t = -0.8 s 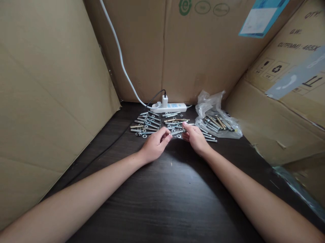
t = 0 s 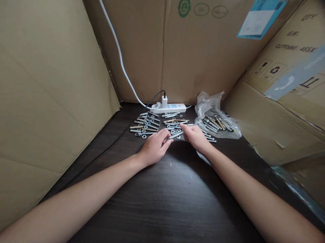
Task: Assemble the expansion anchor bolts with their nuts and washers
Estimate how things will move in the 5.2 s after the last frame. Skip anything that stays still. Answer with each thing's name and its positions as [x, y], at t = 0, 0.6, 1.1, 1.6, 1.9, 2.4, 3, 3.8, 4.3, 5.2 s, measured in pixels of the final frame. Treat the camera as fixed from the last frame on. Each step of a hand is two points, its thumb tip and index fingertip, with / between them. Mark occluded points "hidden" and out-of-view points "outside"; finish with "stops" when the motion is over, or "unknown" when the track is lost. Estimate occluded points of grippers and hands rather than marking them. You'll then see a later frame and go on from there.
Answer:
silver expansion anchor bolt: [176, 135] [166, 132] [208, 120] [211, 124] [210, 126] hidden hidden hidden hidden hidden
silver expansion anchor bolt: hidden hidden [179, 132] [179, 132] [179, 132] [179, 132] [171, 133] [172, 129] [168, 129] [165, 127]
left hand: [172, 140]/[169, 141] [172, 140]/[171, 139] [172, 141]/[170, 146] [172, 143]/[170, 148] [171, 143]/[170, 147] [161, 136]/[166, 130] [162, 135]/[163, 133] [168, 135]/[167, 133] [167, 134]/[168, 132] [166, 132]/[168, 120]
right hand: [180, 123]/[189, 136] [169, 137]/[171, 136] [201, 123]/[202, 123] [212, 128]/[214, 128] [211, 127]/[211, 127] [186, 132]/[184, 131] [180, 134]/[180, 133] [180, 129]/[177, 124] [176, 130]/[172, 127] [180, 138]/[177, 137]

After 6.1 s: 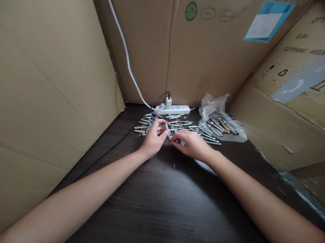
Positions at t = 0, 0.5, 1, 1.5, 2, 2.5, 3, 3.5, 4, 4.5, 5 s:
silver expansion anchor bolt: [168, 131] [167, 131] [167, 133] [172, 134] [174, 136] [169, 131] [169, 130] [170, 131] stops
left hand: [169, 131]/[167, 124] [169, 130]/[164, 125] [170, 130]/[163, 128] [174, 137]/[173, 129] [175, 140]/[176, 135] [168, 132]/[171, 131] [169, 131]/[172, 132] [170, 133]/[172, 134] [173, 134]/[175, 136] [172, 133]/[175, 136] [171, 132]/[175, 136]
right hand: [174, 143]/[173, 144] [174, 142]/[173, 144] [177, 142]/[175, 143] [179, 142]/[177, 143] [178, 139]/[179, 139] [181, 136]/[179, 136] [179, 141]/[176, 139] [178, 131]/[174, 130] [175, 132]/[173, 133] [174, 134]/[172, 130] [173, 136]/[170, 131]

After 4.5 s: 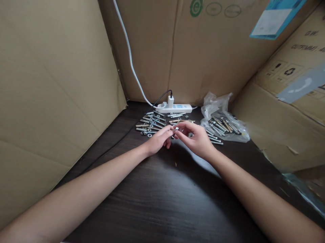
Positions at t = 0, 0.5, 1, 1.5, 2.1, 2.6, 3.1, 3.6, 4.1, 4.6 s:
left hand: [174, 131]/[177, 134] [173, 130]/[177, 135] [175, 132]/[180, 134] [171, 128]/[177, 132] [167, 123]/[175, 129] [173, 127]/[176, 139] [172, 130]/[173, 140] stops
right hand: [176, 132]/[174, 129] [175, 134]/[172, 129] [176, 135]/[172, 130] [177, 135]/[174, 129] [177, 137]/[179, 136] [179, 134]/[174, 128] [177, 134]/[173, 129] [176, 135]/[178, 131] [177, 136]/[179, 134] [181, 135]/[176, 131]

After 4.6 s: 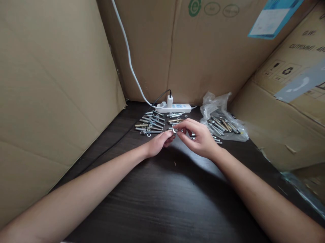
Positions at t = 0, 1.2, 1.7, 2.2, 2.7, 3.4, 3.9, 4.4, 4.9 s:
right hand: [180, 134]/[175, 131] [180, 136]/[175, 131] [179, 135]/[174, 130] [178, 136]/[175, 130] [177, 137]/[185, 140] [176, 137]/[189, 141] stops

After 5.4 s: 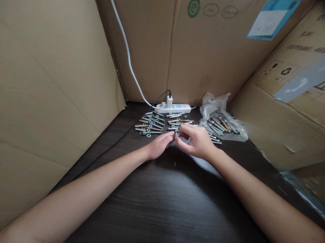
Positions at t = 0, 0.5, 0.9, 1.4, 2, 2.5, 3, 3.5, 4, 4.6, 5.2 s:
silver expansion anchor bolt: [177, 136] [177, 136] [178, 134] [181, 132] [179, 133] [181, 132] [178, 130] [217, 123] [216, 125] hidden hidden
left hand: [174, 136]/[175, 142] [175, 136]/[181, 141] [175, 136]/[178, 142] [177, 137]/[173, 142] [174, 134]/[173, 139] [177, 135]/[173, 140] [178, 138]/[178, 142] [176, 139]/[176, 147] [176, 141]/[176, 149] [178, 155]/[172, 161] [159, 129]/[156, 135]
right hand: [177, 138]/[184, 140] [178, 138]/[185, 141] [180, 130]/[188, 139] [185, 122]/[195, 138] [183, 126]/[192, 138] [184, 123]/[194, 136] [178, 130]/[181, 135] [217, 123]/[219, 124] [218, 127]/[217, 125] [172, 132]/[170, 133] [160, 134]/[161, 134]

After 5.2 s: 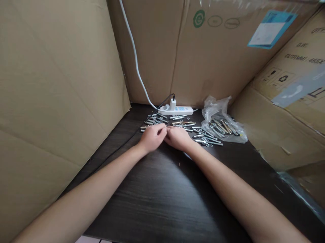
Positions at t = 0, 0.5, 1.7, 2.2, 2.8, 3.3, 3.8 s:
silver threaded anchor bolt: hidden [179, 143] [181, 153] [180, 150] stops
silver expansion sleeve: hidden [146, 131] [179, 153] [181, 151] stops
small metal nut: hidden hidden [148, 133] hidden hidden [147, 126] [146, 130]
left hand: [164, 130]/[162, 136] [144, 133]/[145, 132] [179, 156]/[180, 153] [163, 142]/[165, 137] [150, 136]/[153, 133] [149, 128]/[149, 128] [146, 135]/[147, 133]
right hand: [165, 135]/[165, 135] [187, 148]/[185, 148] [185, 156]/[181, 153] [185, 155]/[182, 154] stops

